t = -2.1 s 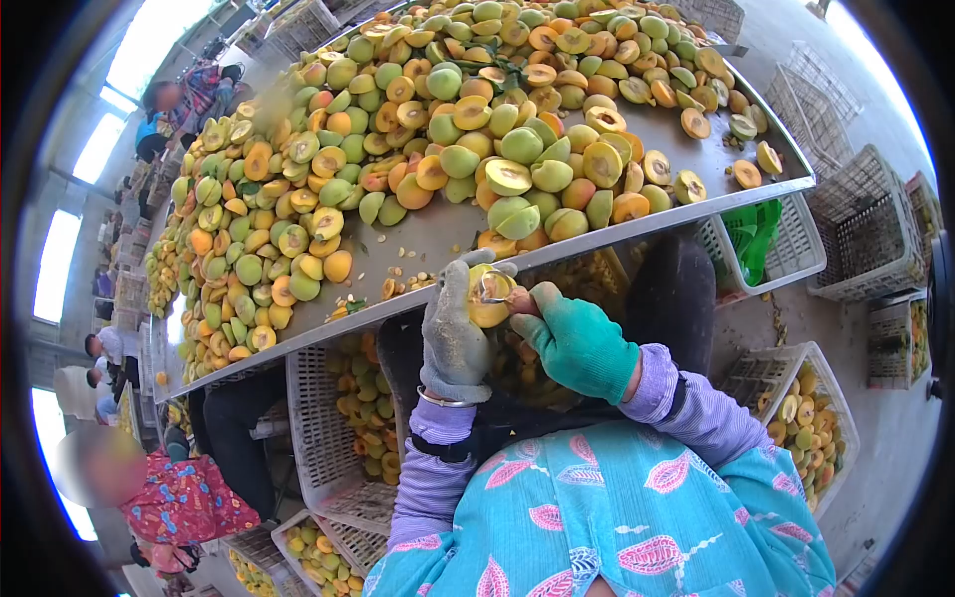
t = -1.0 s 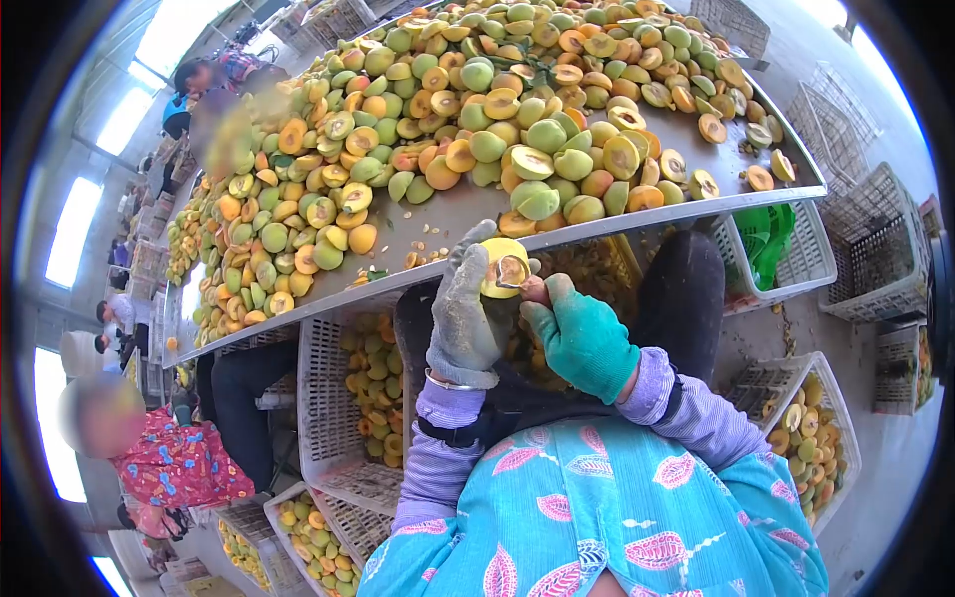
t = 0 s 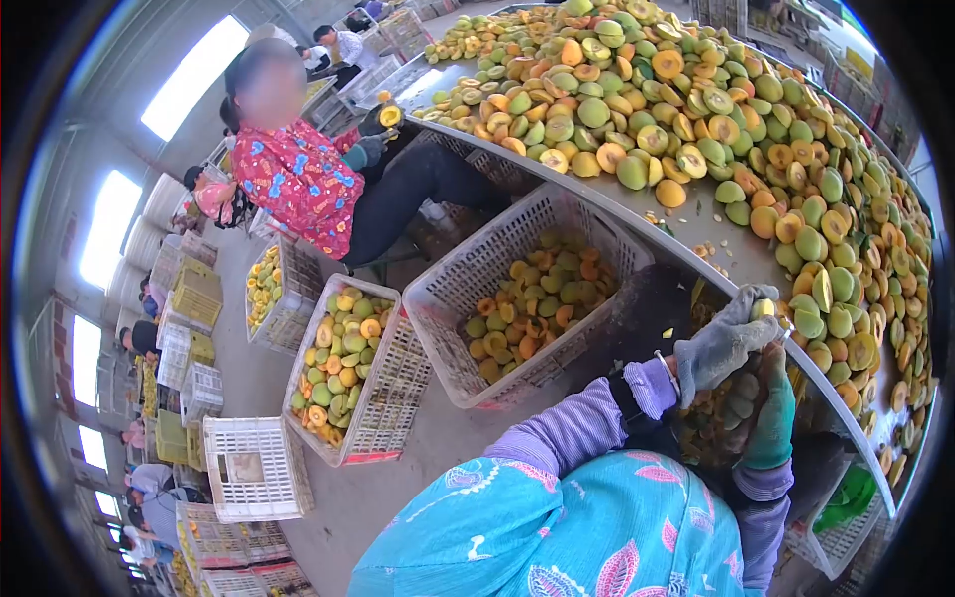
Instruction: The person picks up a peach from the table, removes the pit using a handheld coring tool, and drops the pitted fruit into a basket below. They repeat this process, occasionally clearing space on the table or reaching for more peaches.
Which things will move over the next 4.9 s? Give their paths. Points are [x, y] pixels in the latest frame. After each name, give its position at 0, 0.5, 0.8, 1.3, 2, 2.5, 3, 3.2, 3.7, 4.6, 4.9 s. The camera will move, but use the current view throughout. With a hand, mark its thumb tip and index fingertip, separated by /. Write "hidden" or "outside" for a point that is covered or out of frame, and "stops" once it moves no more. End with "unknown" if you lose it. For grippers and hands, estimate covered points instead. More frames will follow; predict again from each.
coring tool with metal loop: [776, 346] [777, 351] [759, 361] [755, 362] [804, 349] [764, 362] [754, 363] [780, 369] [775, 367] [781, 373] [766, 377]
yellow peach half: [762, 312] [733, 322] [738, 331] [749, 346] [760, 342] [768, 338] [770, 352] [791, 356] [789, 351] [779, 341] [749, 349]
left hand: [771, 322]/[778, 303] [743, 303]/[751, 313] [734, 285]/[759, 302] [754, 292]/[765, 330] [767, 344]/[771, 334] [777, 300]/[781, 312] [793, 323]/[786, 332] [814, 325]/[803, 340] [807, 309]/[799, 337] [787, 304]/[793, 339] [755, 344]/[760, 334]
right hand: [783, 365]/[748, 358] [769, 365]/[764, 360] [751, 379]/[760, 374] [744, 374]/[758, 378] [792, 360]/[796, 361] [758, 367]/[758, 375] [751, 369]/[742, 372] [777, 372]/[743, 384] [775, 366]/[747, 372] [787, 380]/[768, 402] [752, 396]/[763, 398]

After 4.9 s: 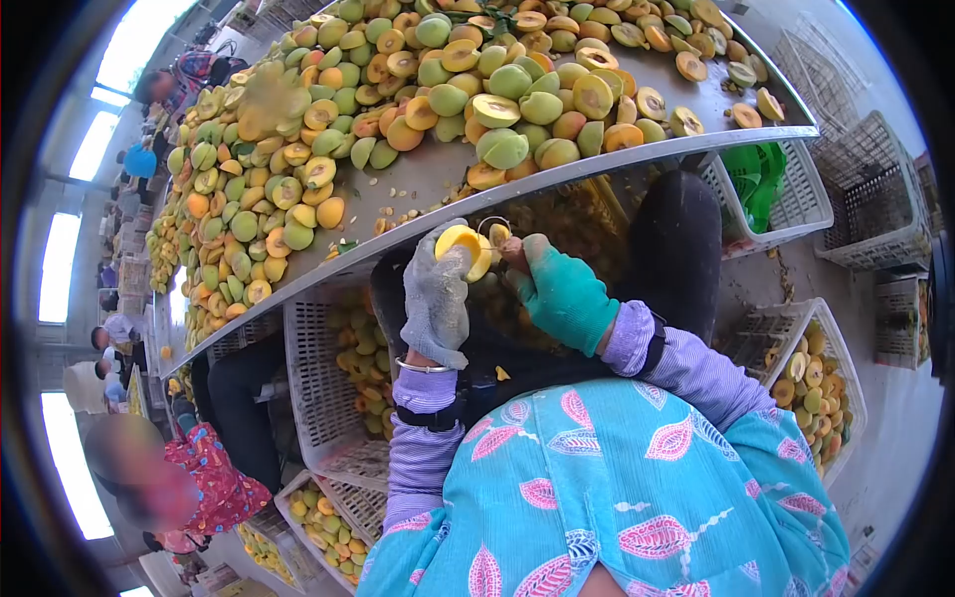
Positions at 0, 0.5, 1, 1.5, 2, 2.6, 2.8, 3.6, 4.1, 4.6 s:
coring tool with metal loop: [509, 246] [529, 244] [496, 171] [460, 227] [474, 269] [504, 195] [481, 200] [481, 233] [481, 227] [480, 241]
yellow-orange peach half: hidden hidden [411, 142] [441, 207] [375, 267] hidden hidden hidden hidden hidden
yellow peach half: hidden hidden hidden hidden hidden [439, 161] [456, 191] [471, 205] [471, 196] [479, 216]
left hand: [458, 248]/[464, 227] [358, 280]/[341, 264] [414, 134]/[416, 127] [389, 184]/[436, 174] [335, 243]/[377, 235] [416, 134]/[456, 138] [420, 156]/[462, 160] [438, 159]/[479, 179] [446, 153]/[484, 172] [453, 167]/[496, 193]
right hand: [515, 275]/[530, 260] [521, 262]/[536, 251] [496, 187]/[512, 179] [456, 245]/[479, 243] [496, 254]/[492, 304] [505, 211]/[522, 209] [479, 217]/[497, 211] [469, 242]/[467, 249] [470, 228]/[466, 245] [483, 232]/[481, 280]

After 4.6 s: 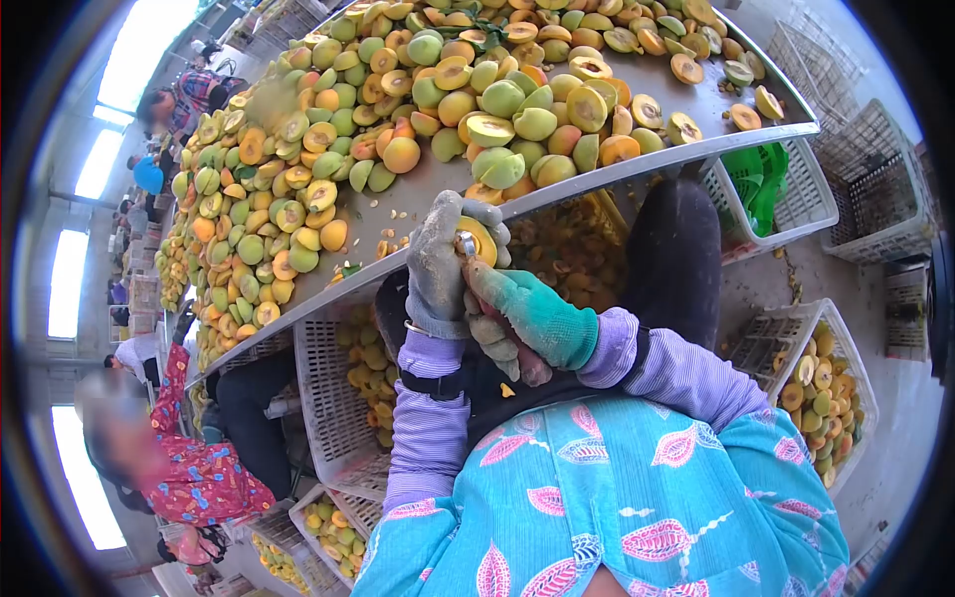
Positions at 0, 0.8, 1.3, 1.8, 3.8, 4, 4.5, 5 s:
coring tool with metal loop: [475, 269] [510, 265] [513, 277] [533, 250] [536, 275] [496, 283] [457, 279] [518, 287]
yellow peach half: [473, 243] [475, 276] [403, 354] hidden hidden hidden hidden hidden
left hand: [444, 195]/[490, 218] [476, 274]/[478, 256] [400, 349]/[411, 336] [419, 167]/[409, 139] [405, 233]/[431, 210] [395, 238]/[431, 216] [394, 239]/[425, 219] [317, 297]/[319, 300]
right hand: [477, 260]/[477, 307] [519, 289]/[525, 272] [503, 292]/[510, 297] [528, 266]/[541, 270] [536, 288]/[539, 310] [499, 313]/[520, 291] [468, 291]/[484, 279] [516, 315]/[526, 293]

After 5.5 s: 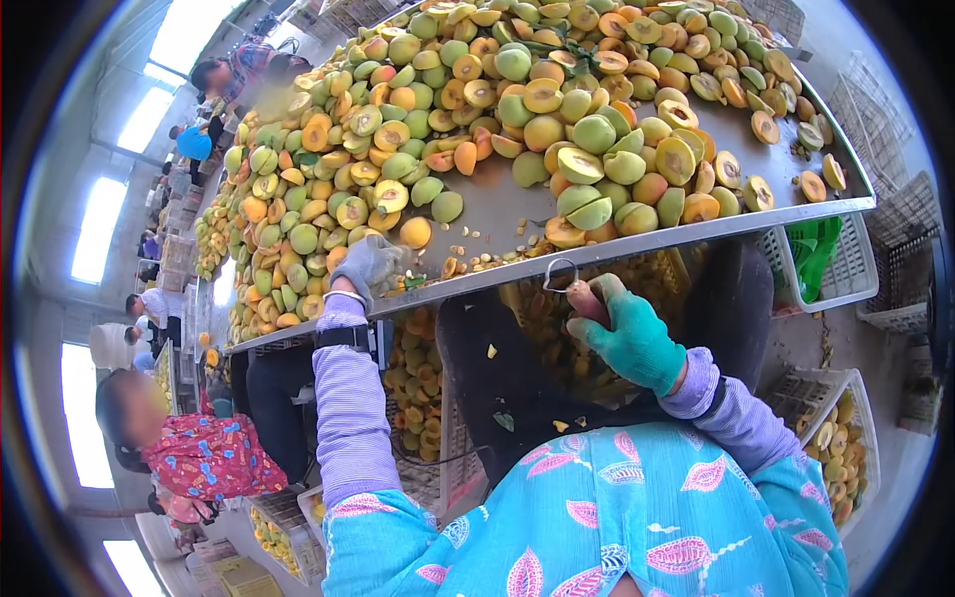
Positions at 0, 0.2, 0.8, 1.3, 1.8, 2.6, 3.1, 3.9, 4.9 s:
coring tool with metal loop: [579, 294] [555, 309] [563, 287] [561, 305] [576, 340] [553, 265] [549, 285] [565, 301] [566, 324]
orange peach half: [415, 233] [433, 237] [541, 266] [556, 285] [431, 339] hidden hidden hidden hidden
green-skinned peach half: [446, 206] [446, 206] [446, 206] [446, 206] [446, 206] [507, 240] [532, 253] [540, 284] [558, 291]
left hand: [403, 247]/[393, 257] [428, 221]/[401, 226] [542, 247]/[535, 224] [517, 245]/[550, 244] [423, 308]/[426, 297] [519, 226]/[529, 206] [496, 232]/[537, 225] [543, 255]/[563, 259] [545, 249]/[582, 275]
right hand: [572, 328]/[589, 301] [556, 342]/[572, 309] [559, 313]/[579, 300] [553, 328]/[567, 318] [590, 340]/[585, 373] [553, 290]/[570, 278] [543, 304]/[558, 297] [556, 324]/[547, 329] [564, 325]/[557, 367]

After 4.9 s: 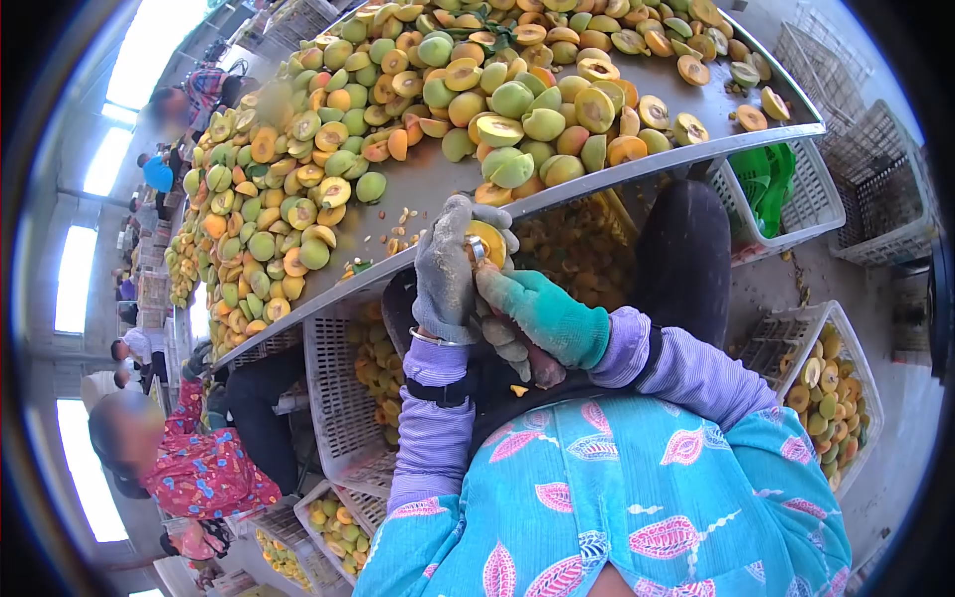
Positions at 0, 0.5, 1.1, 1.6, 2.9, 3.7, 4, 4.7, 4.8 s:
coring tool with metal loop: [485, 270] [509, 269] [451, 314] [519, 236] [459, 248] [465, 257] [528, 250] [585, 199] [633, 114]
green-skinned peach half: [483, 246] [460, 251] [440, 278] hidden hidden hidden hidden hidden hidden
green-skinned peach half: [372, 187] [372, 187] [372, 187] hidden [437, 231] [459, 226] [471, 254] hidden hidden
left hand: [454, 202]/[497, 223] [425, 226]/[456, 206] [406, 257]/[427, 246] [386, 180]/[368, 168] [430, 212]/[440, 203] [423, 189]/[470, 197] [460, 242]/[474, 221] [376, 306]/[369, 300] [380, 237]/[380, 233]
right hand: [482, 270]/[484, 315] [515, 297]/[529, 269] [468, 349]/[473, 320] [515, 259]/[532, 238] [457, 271]/[479, 253] [485, 245]/[478, 290] [526, 276]/[537, 262] [580, 221]/[590, 209] [632, 130]/[640, 123]

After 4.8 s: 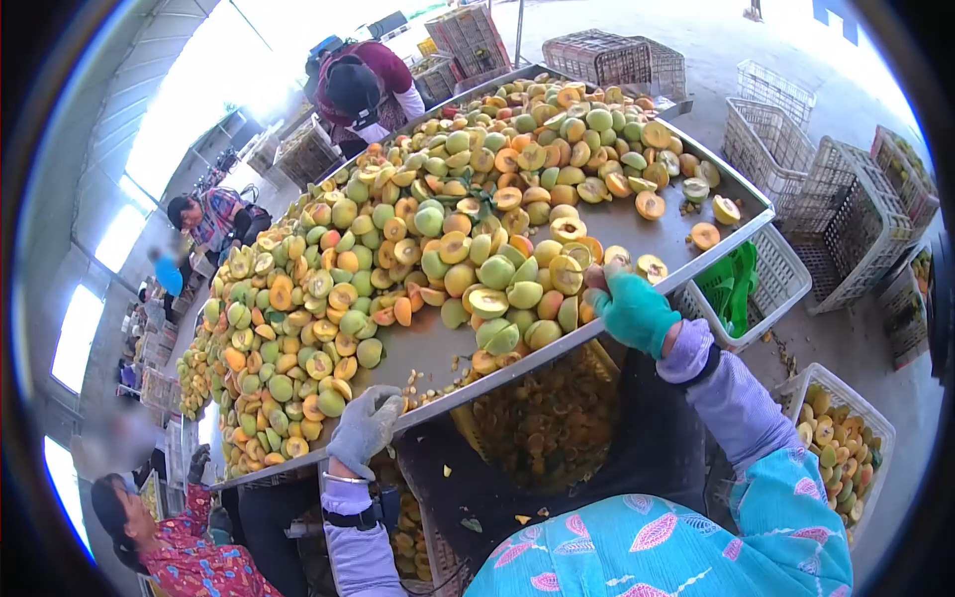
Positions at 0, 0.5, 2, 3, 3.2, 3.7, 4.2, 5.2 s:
coring tool with metal loop: [594, 278] [600, 236] [478, 424] [468, 441] [517, 421] [524, 418] [526, 414] [461, 432]
yellow-orange peach half: hidden hidden [456, 419] [467, 412] [440, 432] [460, 464] hidden hidden
pale green peach half: hidden hidden [380, 401] [380, 401] [380, 401] [380, 401] [376, 383] [445, 425]
left hand: [395, 399]/[394, 394] [477, 201]/[465, 187] [423, 402]/[451, 391] [429, 394]/[463, 390] [427, 424]/[439, 408] [451, 463]/[445, 439] [390, 387]/[381, 370] [427, 406]/[441, 398]
right hand: [595, 294]/[601, 283] [598, 249]/[596, 240] [479, 440]/[494, 428] [482, 431]/[479, 462] [516, 435]/[522, 437] [528, 432]/[534, 421] [523, 431]/[532, 420] [460, 450]/[477, 434]

